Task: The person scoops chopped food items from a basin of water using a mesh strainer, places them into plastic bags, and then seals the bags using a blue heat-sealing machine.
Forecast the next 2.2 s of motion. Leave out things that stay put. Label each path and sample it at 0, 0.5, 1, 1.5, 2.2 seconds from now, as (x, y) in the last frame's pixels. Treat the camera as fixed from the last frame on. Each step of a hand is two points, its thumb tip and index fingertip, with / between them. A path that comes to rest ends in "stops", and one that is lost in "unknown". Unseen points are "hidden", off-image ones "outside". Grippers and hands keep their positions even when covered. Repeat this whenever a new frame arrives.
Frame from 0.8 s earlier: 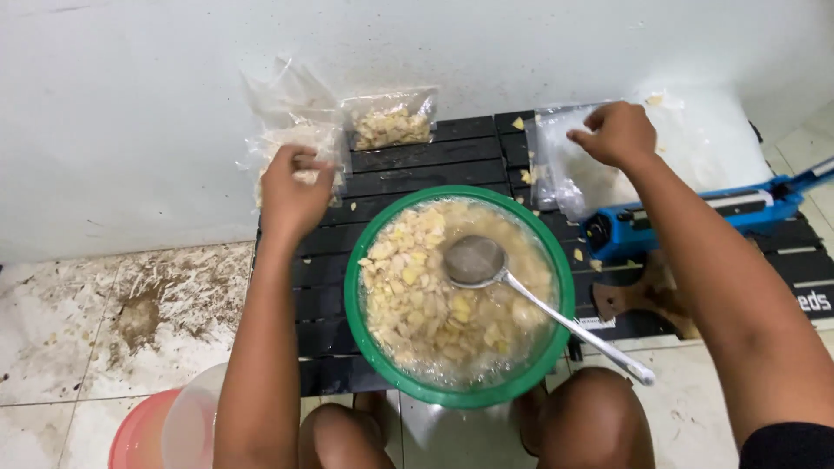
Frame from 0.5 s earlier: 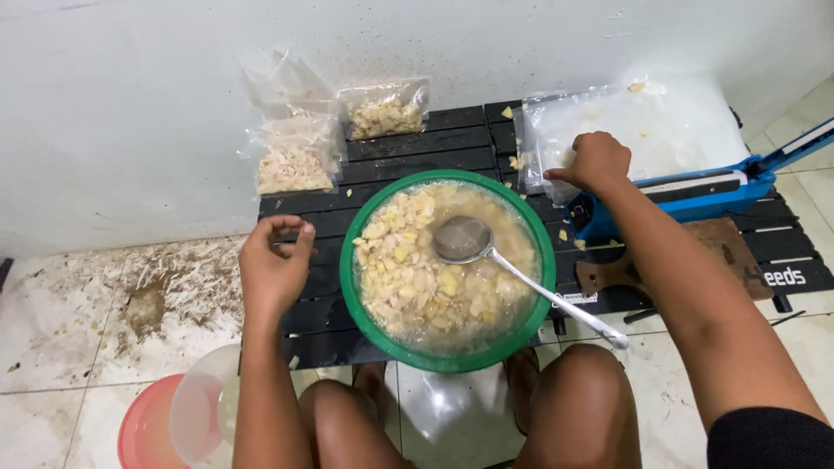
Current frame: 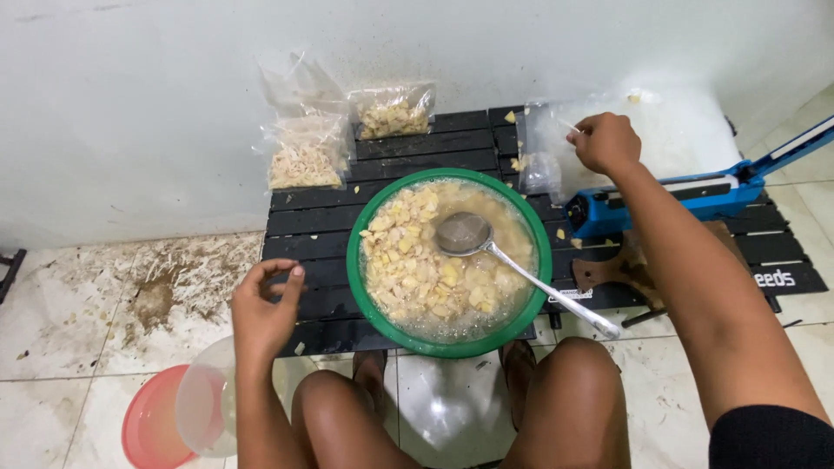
empty clear plastic bag: (571, 143) (468, 108) (283, 263) (330, 271) (366, 286)
left hand: (296, 270)/(292, 265) (285, 274)/(283, 260) (303, 287)/(296, 261) (339, 283)/(329, 266) (334, 280)/(330, 269)
right hand: (574, 136)/(578, 132) (514, 105)/(495, 102) (338, 271)/(324, 264) (347, 267)/(336, 277) (352, 281)/(348, 276)

